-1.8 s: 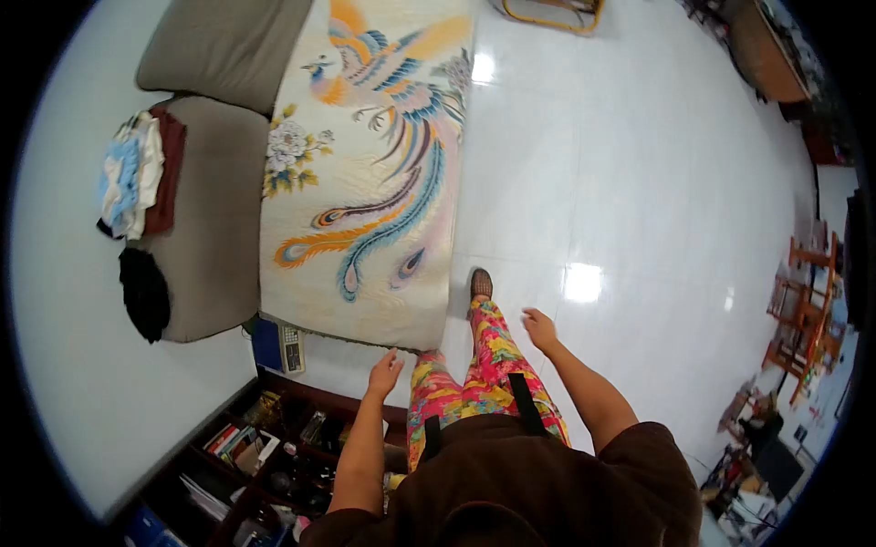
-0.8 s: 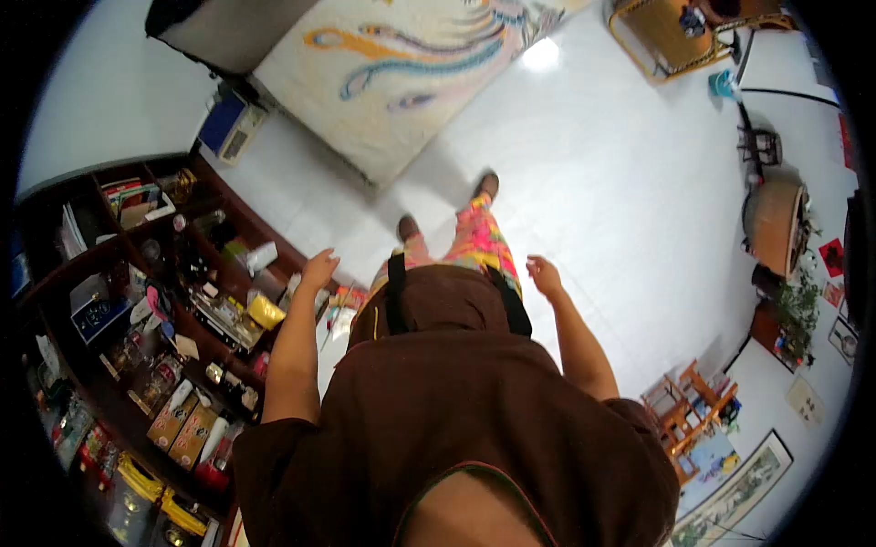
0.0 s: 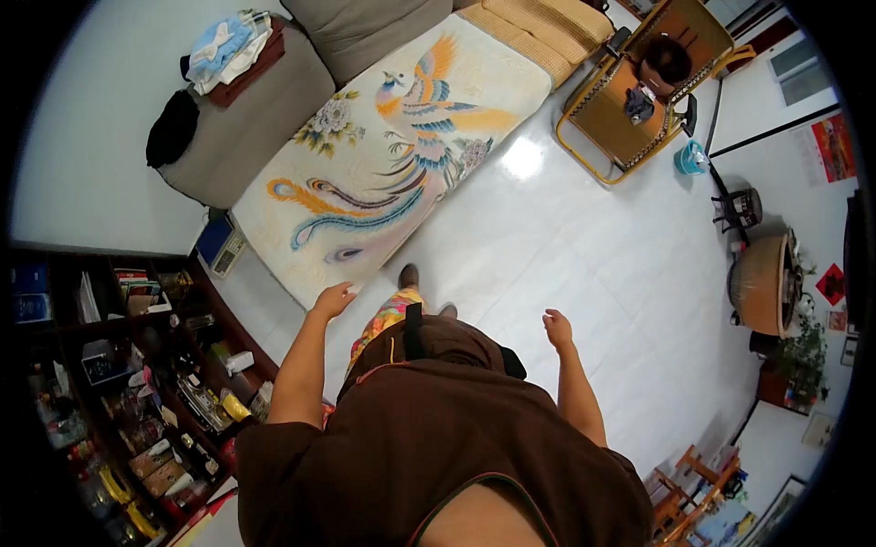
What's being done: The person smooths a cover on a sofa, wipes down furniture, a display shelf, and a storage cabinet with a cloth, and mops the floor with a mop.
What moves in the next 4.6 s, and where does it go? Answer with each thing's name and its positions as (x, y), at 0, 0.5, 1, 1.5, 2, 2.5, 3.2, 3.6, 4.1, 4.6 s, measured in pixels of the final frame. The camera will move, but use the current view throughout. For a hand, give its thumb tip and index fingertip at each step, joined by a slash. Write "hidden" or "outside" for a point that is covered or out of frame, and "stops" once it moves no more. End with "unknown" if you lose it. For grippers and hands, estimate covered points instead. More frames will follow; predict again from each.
white phoenix-print sofa cover: (408, 153) (408, 153) (408, 153) (408, 153) (408, 153) (408, 153) (451, 111) (450, 108) (419, 97) (418, 118)
left hand: (354, 296)/(350, 284) (380, 200)/(377, 193) (466, 132)/(461, 134) (511, 120)/(504, 122) (492, 83)/(485, 84) (488, 44)/(482, 41) (469, 30)/(471, 26) (461, 25)/(460, 26) (462, 26)/(459, 27) (501, 74)/(487, 70)
right hand: (542, 316)/(545, 311) (548, 254)/(549, 249) (605, 213)/(602, 215) (628, 162)/(625, 163) (589, 95)/(588, 97) (558, 76)/(556, 76) (547, 77)/(549, 75) (548, 76)/(549, 74) (550, 77)/(551, 76) (493, 43)/(486, 35)

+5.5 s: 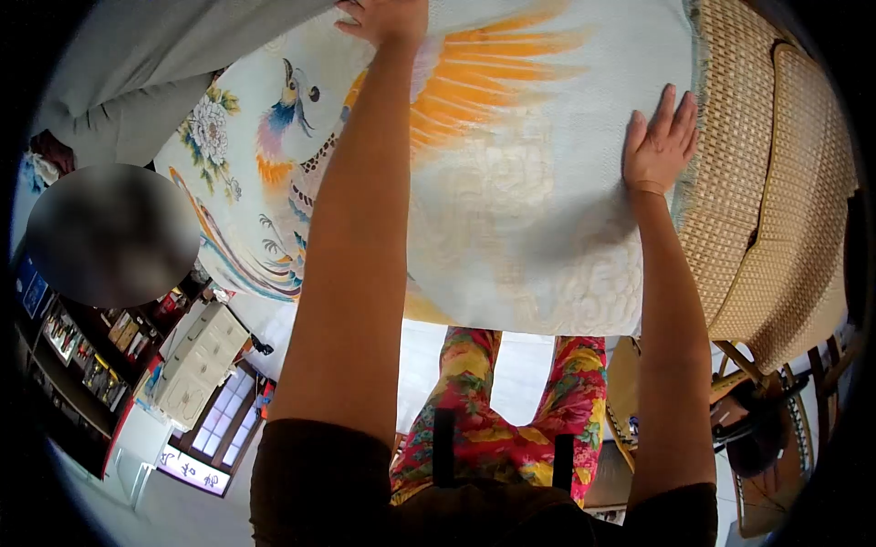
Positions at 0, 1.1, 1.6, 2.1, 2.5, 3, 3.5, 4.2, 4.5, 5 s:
dark gray cloth with blue trim: (657, 430) (657, 430) (657, 430) (657, 430) (657, 430) (657, 430) (657, 430) (661, 416) (589, 456) (371, 526)
left hand: outside (520, 176)/(493, 139) (534, 321)/(538, 298) (466, 349)/(438, 316) (375, 350)/(367, 328) (315, 362)/(314, 337) (434, 467)/(433, 446) (480, 503)/(482, 491) (453, 498)/(454, 486) (381, 524)/(357, 515)
right hand: (636, 111)/(669, 85) (632, 114)/(667, 84) (553, 279)/(532, 254) (560, 333)/(528, 311) (611, 375)/(611, 353) (541, 489)/(548, 479) (611, 461)/(626, 457) (651, 416)/(665, 414) (600, 453)/(600, 450) (377, 528)/(370, 529)

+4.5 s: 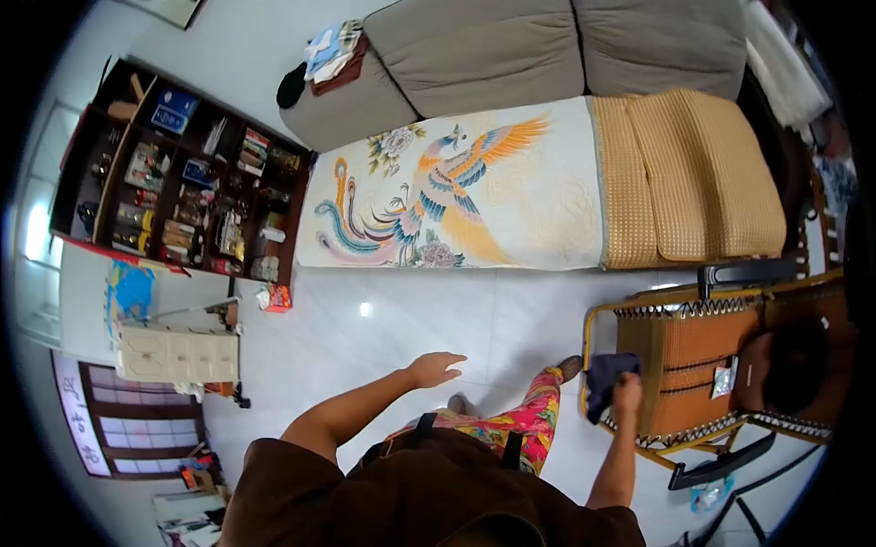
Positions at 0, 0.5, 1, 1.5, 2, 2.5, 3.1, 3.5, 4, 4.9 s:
dark gray cloth with blue trim: (608, 380) (328, 397) (290, 382) (408, 288) (504, 158) (642, 164) (704, 152) (721, 198) (706, 175) outside
gray sofa back cushion: (661, 41) (661, 41) (661, 41) (661, 41) (661, 41) (661, 41) (661, 41) (661, 41) (662, 31) (655, 13)
left hand: (458, 375)/(464, 357) (336, 414)/(324, 371) (271, 376)/(281, 365) (372, 272)/(400, 264) (496, 157)/(497, 145) (531, 86)/(536, 93) outside outside outside outside
right hand: (620, 383)/(619, 380) (331, 404)/(323, 398) (288, 363)/(286, 351) (437, 284)/(420, 272) (500, 153)/(492, 157) (648, 166)/(638, 164) (711, 152)/(703, 154) (726, 200)/(720, 207) (711, 177)/(708, 184) outside

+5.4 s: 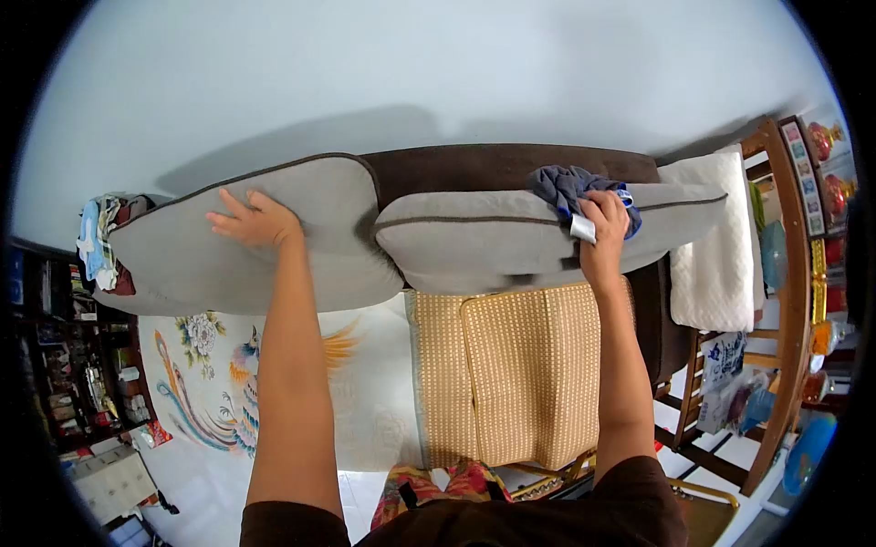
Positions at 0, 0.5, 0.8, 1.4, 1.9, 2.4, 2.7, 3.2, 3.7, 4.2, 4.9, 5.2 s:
dark gray cloth with blue trim: (578, 196) (571, 174) (417, 107) (442, 81) (519, 159) (514, 186) (507, 151) (423, 175) (660, 286) (527, 486) (523, 520) (502, 537)
gray sofa back cushion: (534, 232) (528, 224) (511, 178) (511, 178) (526, 223) (548, 240) (533, 229) (536, 192) stops
left hand: (248, 190)/(222, 192) (249, 192)/(230, 178) (250, 193)/(231, 176) (252, 191)/(235, 173) (249, 192)/(232, 177) (251, 189)/(237, 173) (248, 192)/(233, 174) (248, 194)/(233, 175) (252, 185)/(233, 169) (245, 215)/(231, 193) (327, 496)/(328, 485) (316, 494)/(317, 481)
right hand: (585, 217)/(581, 201) (595, 202)/(581, 176) (445, 107)/(429, 102) (473, 94)/(460, 74) (528, 166)/(548, 169) (536, 211)/(540, 190) (530, 171)/(539, 142) (457, 189)/(432, 173) (665, 294)/(668, 298) (535, 505)/(535, 488) (531, 530)/(531, 519) outside/(508, 538)

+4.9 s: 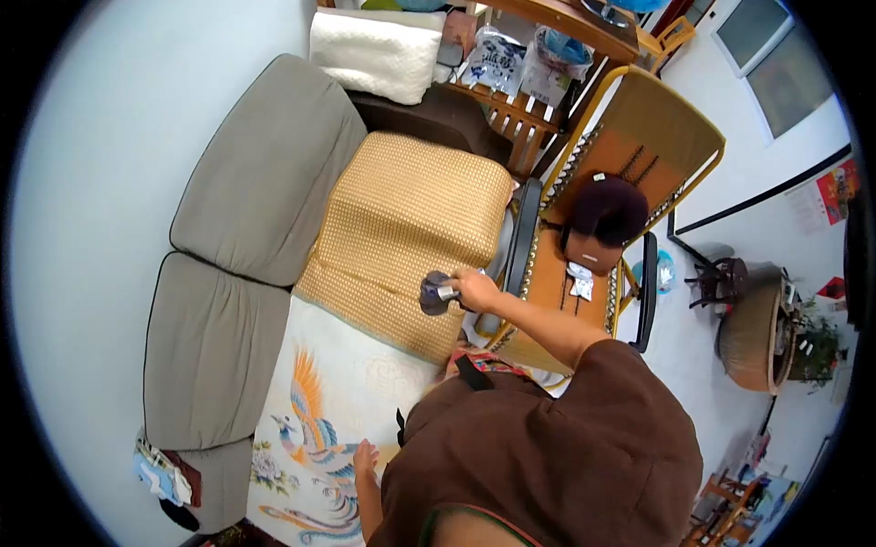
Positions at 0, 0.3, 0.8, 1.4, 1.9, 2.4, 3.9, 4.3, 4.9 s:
dark gray cloth with blue trim: (437, 293) (460, 323) (525, 358) (503, 204) (437, 92) (521, 154) (496, 138) (496, 138) (528, 126)
left hand: (366, 441)/(366, 436) (364, 450)/(360, 443) (366, 442)/(362, 436) (363, 367)/(361, 363) (385, 323)/(382, 325) (384, 330)/(379, 333) (436, 134)/(436, 120) stops
right hand: (461, 292)/(443, 286) (484, 326)/(467, 318) (541, 368)/(539, 358) (513, 216)/(519, 206) (441, 104)/(434, 87) (524, 152)/(529, 150) (495, 144)/(498, 143) (499, 150)/(499, 150) (533, 132)/(534, 133)

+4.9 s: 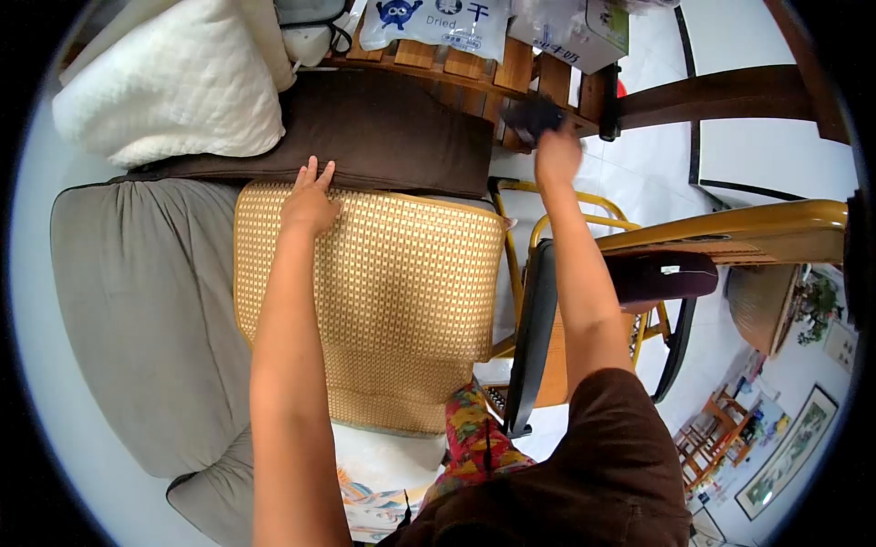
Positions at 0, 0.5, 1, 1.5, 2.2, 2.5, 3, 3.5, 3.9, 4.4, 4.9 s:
dark gray cloth with blue trim: (532, 119) (352, 146) (240, 191) (551, 231) outside outside outside outside outside outside outside
left hand: (335, 204)/(331, 162) (343, 233)/(328, 200) (377, 416)/(368, 403) (363, 477)/(355, 469) outside outside outside outside outside outside outside
right hand: (547, 138)/(547, 134) (411, 159)/(379, 146) (258, 218)/(237, 211) (526, 200)/(532, 198) outside/(414, 544) outside outside outside outside outside outside

